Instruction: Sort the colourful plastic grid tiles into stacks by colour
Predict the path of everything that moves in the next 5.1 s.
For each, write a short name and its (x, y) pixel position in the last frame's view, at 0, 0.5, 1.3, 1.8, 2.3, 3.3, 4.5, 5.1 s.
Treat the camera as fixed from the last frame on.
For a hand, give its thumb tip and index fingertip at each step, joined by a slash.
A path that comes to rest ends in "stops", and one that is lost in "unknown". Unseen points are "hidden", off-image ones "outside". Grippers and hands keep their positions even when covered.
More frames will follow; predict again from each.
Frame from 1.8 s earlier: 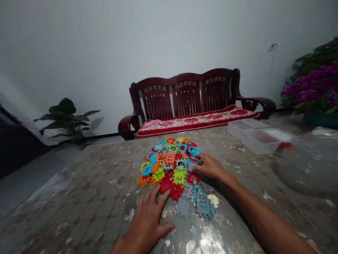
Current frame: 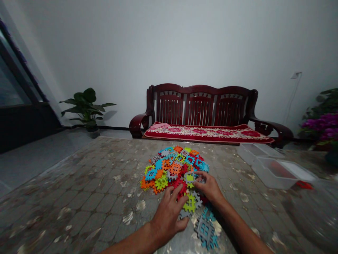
left hand: (185, 219)/(188, 199) (176, 170)/(181, 163) (185, 217)/(184, 188) (189, 215)/(187, 189) (191, 211)/(191, 188) (200, 200)/(198, 178) (147, 159)/(150, 159) (153, 161)/(155, 159)
right hand: (194, 182)/(193, 174) (183, 157)/(184, 153) (213, 246)/(203, 195) (204, 218)/(201, 190) (202, 222)/(200, 187) (203, 186)/(200, 180) (224, 214)/(213, 193) (203, 159)/(203, 152)

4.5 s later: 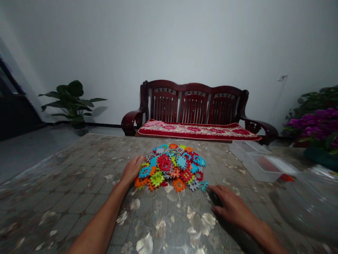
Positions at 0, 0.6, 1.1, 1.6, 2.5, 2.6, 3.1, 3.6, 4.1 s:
pile of colourful plastic grid tiles: (171, 167) (171, 167) (171, 167) (172, 171) (171, 172) (171, 172) (169, 177) stops
left hand: (141, 157)/(144, 156) (147, 159)/(149, 157) (149, 161)/(151, 157) (145, 157)/(148, 155) (149, 159)/(151, 154) (149, 159)/(151, 154) stops
right hand: (217, 208)/(207, 188) (198, 156)/(198, 149) (194, 160)/(192, 156) (201, 158)/(196, 158) (182, 146)/(181, 148) (182, 148)/(181, 150) (184, 151)/(182, 153) (177, 148)/(175, 150) (194, 155)/(191, 155)

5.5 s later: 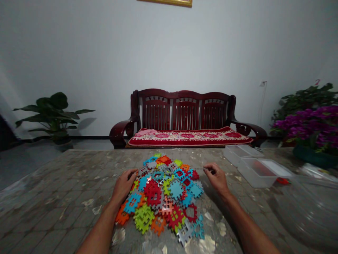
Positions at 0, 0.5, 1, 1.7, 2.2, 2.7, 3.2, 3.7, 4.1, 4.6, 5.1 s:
grey plastic grid tile: (208, 170) (205, 175) (206, 171) (207, 170) (208, 164) (208, 163) (208, 163) (208, 163) hidden hidden hidden
grey plastic grid tile: hidden hidden hidden hidden hidden hidden (179, 176) (188, 165) (203, 164) stops
right hand: (205, 170)/(203, 169) (210, 176)/(208, 170) (205, 174)/(206, 171) (206, 173)/(206, 170) (208, 166)/(208, 164) (181, 194)/(174, 173) (178, 185)/(175, 177) (191, 164)/(188, 164) (210, 169)/(206, 161) (202, 168)/(204, 159) (201, 168)/(205, 160)

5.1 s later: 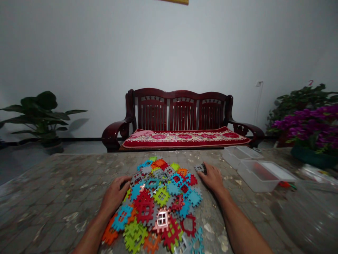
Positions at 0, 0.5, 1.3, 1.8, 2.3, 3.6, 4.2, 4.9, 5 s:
right hand: (200, 171)/(204, 163) (203, 170)/(204, 167) (211, 173)/(208, 167) (210, 172)/(209, 166) (209, 172)/(205, 165) (204, 172)/(202, 171) (209, 173)/(204, 170) (190, 170)/(186, 166) (183, 169)/(180, 165)

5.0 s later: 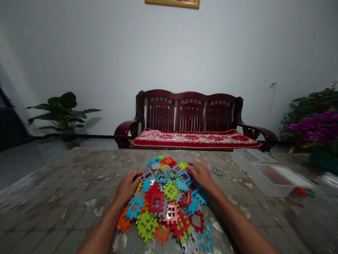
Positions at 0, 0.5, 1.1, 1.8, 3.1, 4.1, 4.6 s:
grey plastic grid tile: hidden (180, 164) (207, 175) (210, 175) (206, 167) stops
left hand: (140, 177)/(143, 175) (140, 177)/(143, 174) (141, 176)/(143, 175) (141, 176)/(143, 175) (140, 176)/(143, 174) (141, 176)/(143, 174) (140, 172)/(143, 167)
right hand: (191, 167)/(187, 164) (180, 169)/(179, 161) (213, 170)/(209, 167) (211, 180)/(210, 172) (207, 172)/(206, 165) (217, 170)/(211, 165) (188, 178)/(185, 171)

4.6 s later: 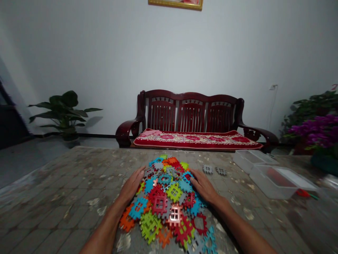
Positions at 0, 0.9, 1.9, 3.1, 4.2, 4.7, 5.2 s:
grey plastic grid tile: hidden (173, 176) (215, 186) (210, 167) stops
left hand: (143, 172)/(146, 167) (143, 174)/(147, 172) (148, 174)/(150, 170) (148, 174)/(150, 171) (151, 175)/(154, 170) (152, 164)/(155, 161) (161, 160)/(163, 158)
right hand: (191, 178)/(187, 171) (175, 179)/(176, 180) (217, 182)/(216, 176) (211, 170)/(208, 160) (208, 178)/(202, 171) (208, 179)/(202, 176) (208, 178)/(202, 176)

